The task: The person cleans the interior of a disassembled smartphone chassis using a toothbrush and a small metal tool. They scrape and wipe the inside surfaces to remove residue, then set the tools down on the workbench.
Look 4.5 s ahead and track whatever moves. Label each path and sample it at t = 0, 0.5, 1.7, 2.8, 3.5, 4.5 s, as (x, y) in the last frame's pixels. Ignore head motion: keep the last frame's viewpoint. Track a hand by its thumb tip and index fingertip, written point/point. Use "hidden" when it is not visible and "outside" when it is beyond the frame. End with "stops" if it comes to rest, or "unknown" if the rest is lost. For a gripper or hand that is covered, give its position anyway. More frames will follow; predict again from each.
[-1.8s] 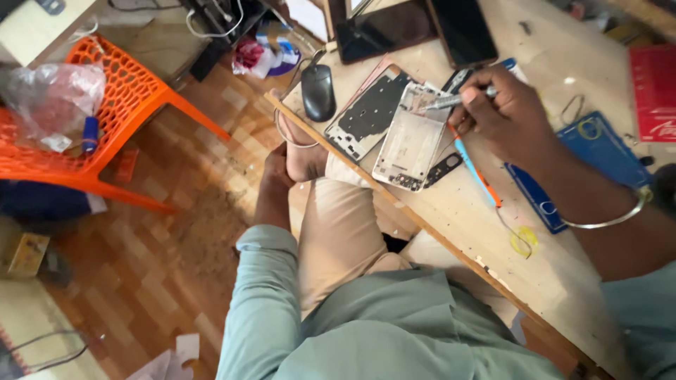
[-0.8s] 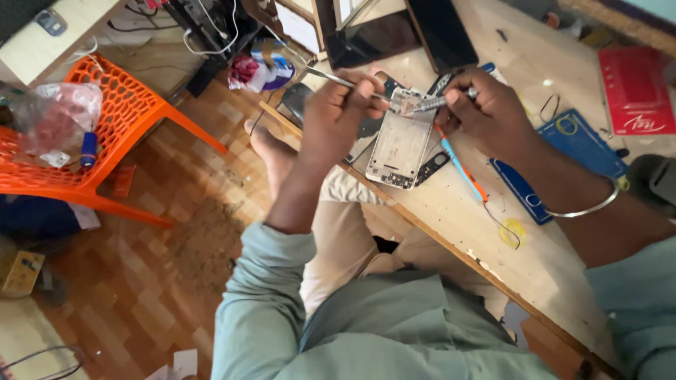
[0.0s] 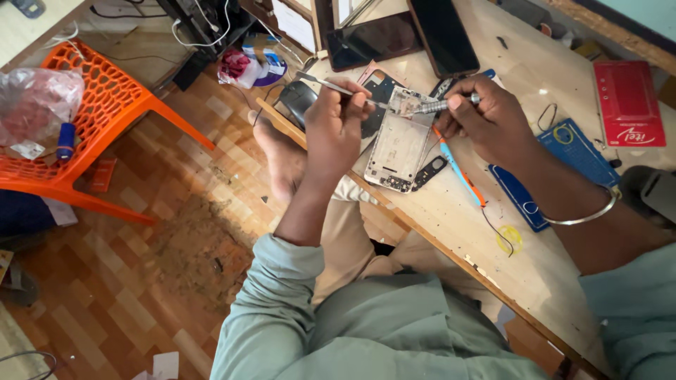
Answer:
white smartphone chassis: (401, 140) (401, 140) (401, 140) (401, 140) (401, 140) (395, 169)
silver precision screwdriver: (441, 106) (442, 105) (443, 106) (438, 110) (436, 112) (430, 128)
left hand: (365, 93)/(363, 92) (365, 93)/(365, 93) (367, 96)/(366, 94) (365, 100)/(364, 98) (362, 101)/(361, 99) (365, 107)/(363, 106)
right hand: (455, 102)/(451, 102) (456, 101)/(451, 101) (455, 103)/(451, 102) (449, 106)/(444, 109) (449, 107)/(443, 110) (447, 121)/(438, 123)

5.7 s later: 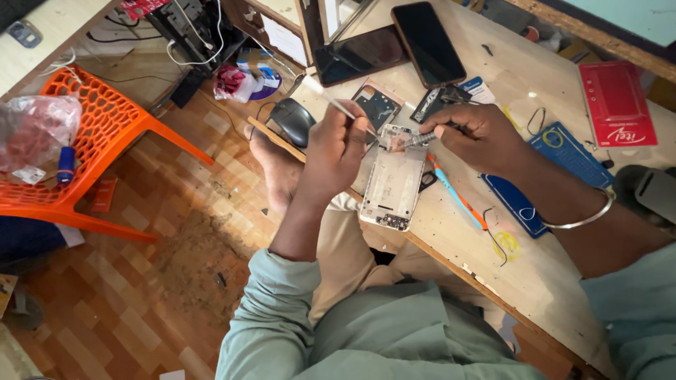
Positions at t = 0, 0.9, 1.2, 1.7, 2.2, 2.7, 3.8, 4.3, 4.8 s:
white smartphone chassis: (394, 178) (392, 175) (386, 171) (392, 168) (391, 168) (391, 168) (392, 166) (392, 166) (389, 151)
silver precision screwdriver: (427, 137) (427, 136) (426, 137) (441, 128) (440, 130) (440, 131) (436, 131) (438, 131) (436, 121)
thin flat metal pry tool: (352, 116) (355, 117) (352, 117) (351, 116) (347, 117) (330, 116) (342, 119) (344, 118) (345, 114)
left hand: (362, 118)/(358, 117) (370, 120)/(369, 118) (369, 119)/(367, 117) (370, 122)/(369, 119) (367, 118)/(363, 118) (347, 116)/(344, 117) (355, 117)/(351, 118) (355, 116)/(348, 116) (361, 116)/(355, 116)
right hand: (439, 133)/(427, 132) (440, 133)/(428, 131) (439, 136)/(427, 131) (439, 137)/(438, 125) (438, 138)/(436, 126) (436, 138)/(434, 126) (436, 138)/(433, 124) (436, 140)/(433, 125) (433, 131)/(433, 116)

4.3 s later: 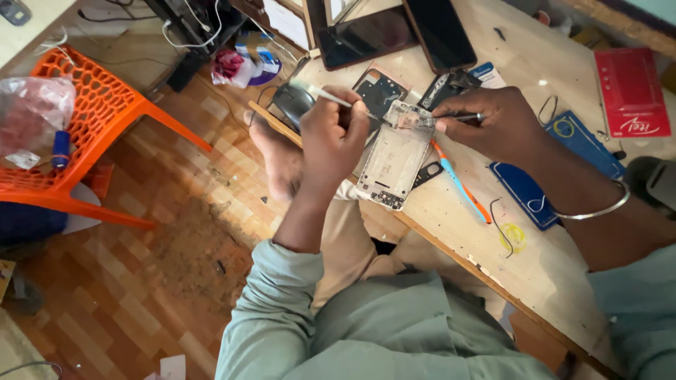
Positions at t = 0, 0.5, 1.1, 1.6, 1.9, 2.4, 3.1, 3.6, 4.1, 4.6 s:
white smartphone chassis: (396, 155) (394, 140) (406, 118) (408, 116) (408, 114) (408, 109) stops
silver precision screwdriver: (444, 120) (442, 110) (445, 101) (445, 106) (451, 110) (444, 118) (443, 118) (450, 141) (454, 127) (443, 133)
left hand: (359, 103)/(353, 103) (366, 104)/(360, 103) (377, 109)/(371, 107) (374, 114)/(369, 114) (377, 106)/(371, 104) (374, 120)/(368, 121) (377, 122)/(370, 122) (377, 119)/(371, 119) (384, 122)/(376, 121) (382, 125)/(376, 125)
right hand: (442, 129)/(439, 114) (439, 120)/(440, 104) (443, 110)/(446, 94) (442, 113)/(443, 100) (448, 115)/(448, 102) (444, 120)/(444, 113) (443, 121)/(441, 111) (445, 133)/(447, 131) (458, 118)/(455, 116) (444, 126)/(443, 125)

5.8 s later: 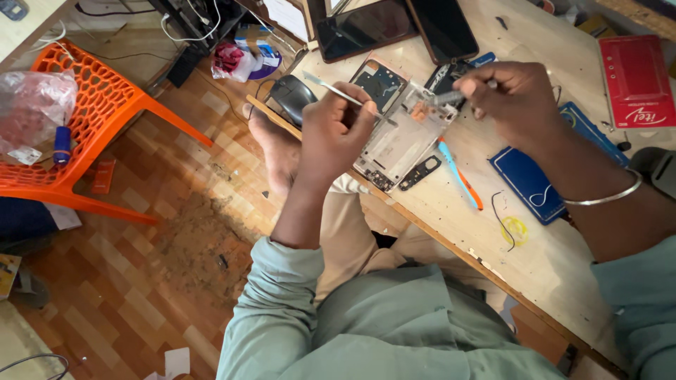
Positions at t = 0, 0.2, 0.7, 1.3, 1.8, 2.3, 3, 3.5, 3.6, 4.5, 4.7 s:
white smartphone chassis: (402, 137) (405, 138) (418, 125) (422, 125) (410, 125) (421, 138) (401, 125) (404, 119) (401, 120) (391, 108) (392, 108)
silver precision screwdriver: (457, 95) (453, 97) (466, 83) (477, 84) (475, 119) (504, 70) (448, 113) (460, 99) (457, 102) (448, 101) (453, 97)
thin flat metal pry tool: (350, 98) (351, 99) (366, 123) (376, 148) (324, 115) (357, 122) (340, 113) (367, 117) (358, 115) stops
phone back cover with black lining: (372, 91) (372, 91) (372, 91) (372, 91) (364, 97) (362, 95) (353, 87) stops
left hand: (369, 104)/(364, 104) (372, 104)/(365, 104) (386, 138)/(380, 136) (394, 153)/(388, 152) (350, 115)/(345, 118) (382, 129)/(377, 127) (357, 109)/(351, 107) (390, 125)/(389, 120) (382, 122)/(382, 117) (378, 112)/(376, 109) (379, 114)/(377, 112)
right hand: (463, 89)/(457, 88) (460, 91)/(459, 89) (473, 74)/(477, 72) (481, 73)/(483, 79) (479, 116)/(478, 109) (520, 50)/(507, 67) (453, 105)/(448, 108) (468, 84)/(463, 93) (463, 90)/(459, 95) (458, 93)/(454, 97) (464, 88)/(461, 93)

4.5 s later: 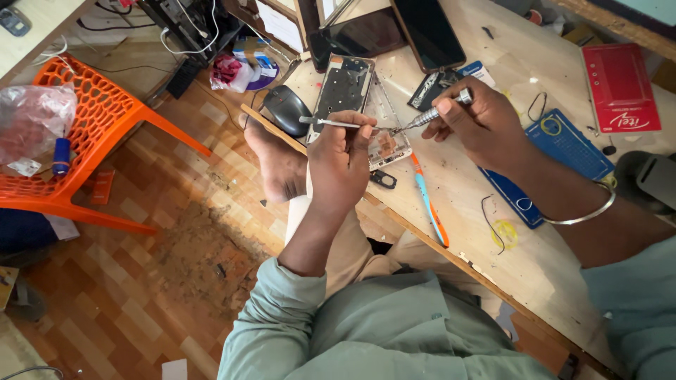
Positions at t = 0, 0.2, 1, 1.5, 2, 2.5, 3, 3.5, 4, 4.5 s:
silver precision screwdriver: (435, 112) (440, 108) (433, 115) (436, 111) (436, 113) (434, 113) (434, 116) (430, 125) (446, 113) (439, 123)
left hand: (368, 123)/(366, 120) (369, 125)/(367, 123) (366, 127)/(363, 123) (365, 128)/(364, 124) (371, 135)/(371, 132) stops
right hand: (444, 104)/(441, 108) (450, 100)/(447, 104) (440, 108)/(441, 108) (443, 103)/(445, 106) (444, 103)/(446, 107) (443, 105)/(445, 107) (442, 113)/(447, 111) (438, 123)/(441, 119) (459, 101)/(454, 106) (445, 109)/(448, 112)

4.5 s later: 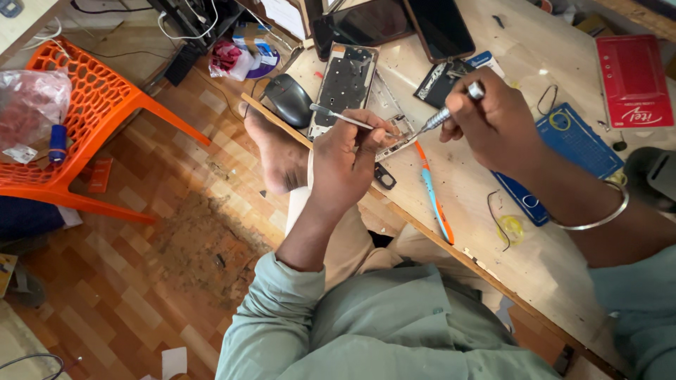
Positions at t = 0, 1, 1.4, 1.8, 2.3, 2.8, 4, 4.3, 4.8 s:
silver precision screwdriver: (447, 113) (447, 106) (448, 106) (448, 105) (451, 104) (445, 120) (438, 123) (439, 122) (436, 127)
right hand: (453, 99)/(456, 102) (453, 93)/(459, 96) (452, 94)/(458, 96) (451, 95)/(457, 95) (458, 92)/(463, 94) (447, 115)/(460, 105) (440, 115)/(455, 106) (444, 116)/(458, 106) (438, 127)/(455, 114)

